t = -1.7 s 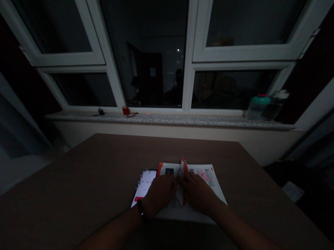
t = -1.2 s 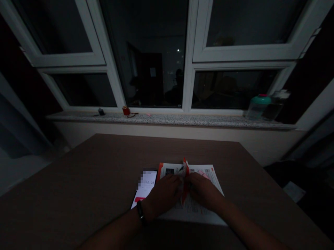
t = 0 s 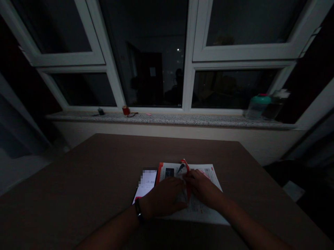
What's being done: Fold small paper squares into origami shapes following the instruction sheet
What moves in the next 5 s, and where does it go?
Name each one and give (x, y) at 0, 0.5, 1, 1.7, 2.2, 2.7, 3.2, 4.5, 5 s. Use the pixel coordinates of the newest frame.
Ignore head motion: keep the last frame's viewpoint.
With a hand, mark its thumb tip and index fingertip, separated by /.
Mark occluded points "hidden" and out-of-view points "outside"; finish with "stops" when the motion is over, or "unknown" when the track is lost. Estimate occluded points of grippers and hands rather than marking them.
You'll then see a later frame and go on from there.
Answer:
left hand: (187, 208)/(189, 190) (186, 214)/(190, 190) (187, 219)/(193, 189) (187, 221)/(193, 190) (187, 226)/(192, 202) (184, 215)/(188, 195) (180, 199)/(185, 188) (185, 215)/(187, 191) (187, 211)/(185, 186)

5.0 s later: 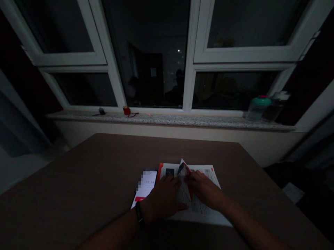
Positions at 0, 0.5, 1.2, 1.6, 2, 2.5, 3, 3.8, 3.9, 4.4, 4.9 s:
folded red and white printed paper: (185, 178) (186, 177) (185, 176) (184, 178) (189, 181) (190, 176) (188, 179) (187, 180) (186, 181) (181, 184) (181, 183)
left hand: (187, 211)/(185, 186) (189, 213)/(189, 193) (173, 187)/(187, 179) (172, 184)/(180, 179) (183, 200)/(186, 187) (191, 214)/(192, 192) (192, 216)/(191, 195) (185, 197)/(183, 186) (183, 191)/(181, 182) (179, 185)/(180, 180) (182, 188)/(183, 180)
right hand: (191, 187)/(183, 185) (191, 189)/(182, 184) (195, 181)/(185, 175) (193, 180)/(189, 173) (194, 176)/(193, 167) (191, 177)/(189, 168) (191, 174)/(188, 174) (195, 169)/(193, 171) (195, 172)/(194, 176) (189, 184)/(187, 186) (186, 185)/(181, 182)

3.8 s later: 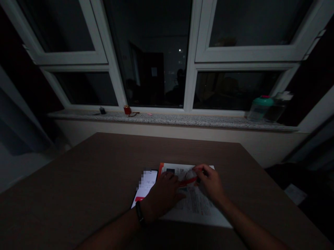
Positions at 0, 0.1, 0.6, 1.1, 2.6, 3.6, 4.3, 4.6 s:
folded red and white printed paper: (188, 180) (186, 181) (181, 184) (182, 183) (192, 179) (191, 178) (184, 180) (183, 180)
left hand: (186, 198)/(184, 186) (183, 192)/(181, 183) (180, 185)/(181, 180) (183, 188)/(183, 180) (195, 217)/(195, 188) (190, 203)/(190, 186) (183, 189)/(181, 176) (181, 189)/(180, 176)
right hand: (196, 169)/(194, 172) (196, 172)/(195, 177) (189, 184)/(188, 186) (186, 185)/(182, 182) (194, 172)/(192, 168) (200, 168)/(195, 165) (193, 179)/(191, 178) (194, 181)/(193, 182)

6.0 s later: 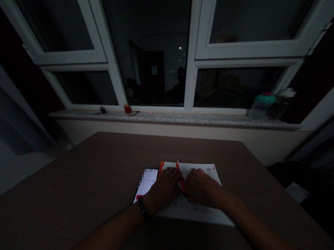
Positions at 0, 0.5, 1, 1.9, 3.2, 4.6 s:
left hand: (181, 189)/(184, 175) (178, 187)/(186, 175) (185, 190)/(187, 176) (182, 183)/(185, 178) (188, 203)/(186, 175) (184, 193)/(187, 177)
right hand: (188, 199)/(186, 193) (188, 206)/(186, 200) (187, 197)/(184, 192) (189, 185)/(182, 175) (191, 193)/(184, 175) (191, 194)/(183, 175)

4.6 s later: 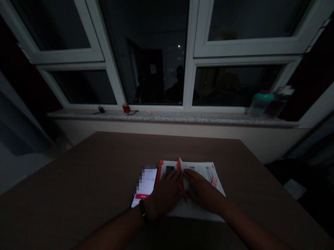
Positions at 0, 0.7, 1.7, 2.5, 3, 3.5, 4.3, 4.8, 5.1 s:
left hand: (184, 192)/(186, 175) (184, 191)/(185, 182) (179, 184)/(185, 181) (182, 189)/(185, 181) (181, 189)/(186, 180) (180, 182)/(183, 180) (186, 195)/(186, 180) (186, 195)/(185, 180) (186, 198)/(185, 180)
right hand: (190, 192)/(183, 173) (190, 191)/(182, 180) (190, 185)/(184, 178) (190, 188)/(183, 177) (190, 188)/(183, 178) (191, 181)/(184, 179) (189, 190)/(184, 176) stops

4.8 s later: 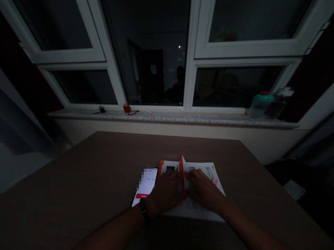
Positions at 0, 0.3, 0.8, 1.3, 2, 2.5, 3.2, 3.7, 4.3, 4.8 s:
left hand: (186, 195)/(185, 180) (186, 198)/(186, 180) (183, 193)/(186, 178) (186, 198)/(187, 180) (180, 193)/(186, 179) (181, 186)/(185, 182) (181, 182)/(182, 182) (187, 196)/(186, 179) (180, 195)/(186, 180) (184, 196)/(187, 180)
right hand: (190, 190)/(183, 177) (190, 191)/(183, 177) (188, 192)/(183, 177) (188, 193)/(183, 177) (190, 190)/(183, 179) (190, 184)/(182, 177) (190, 181)/(184, 179) (189, 193)/(183, 176) (188, 203)/(183, 176) (190, 189)/(183, 176)

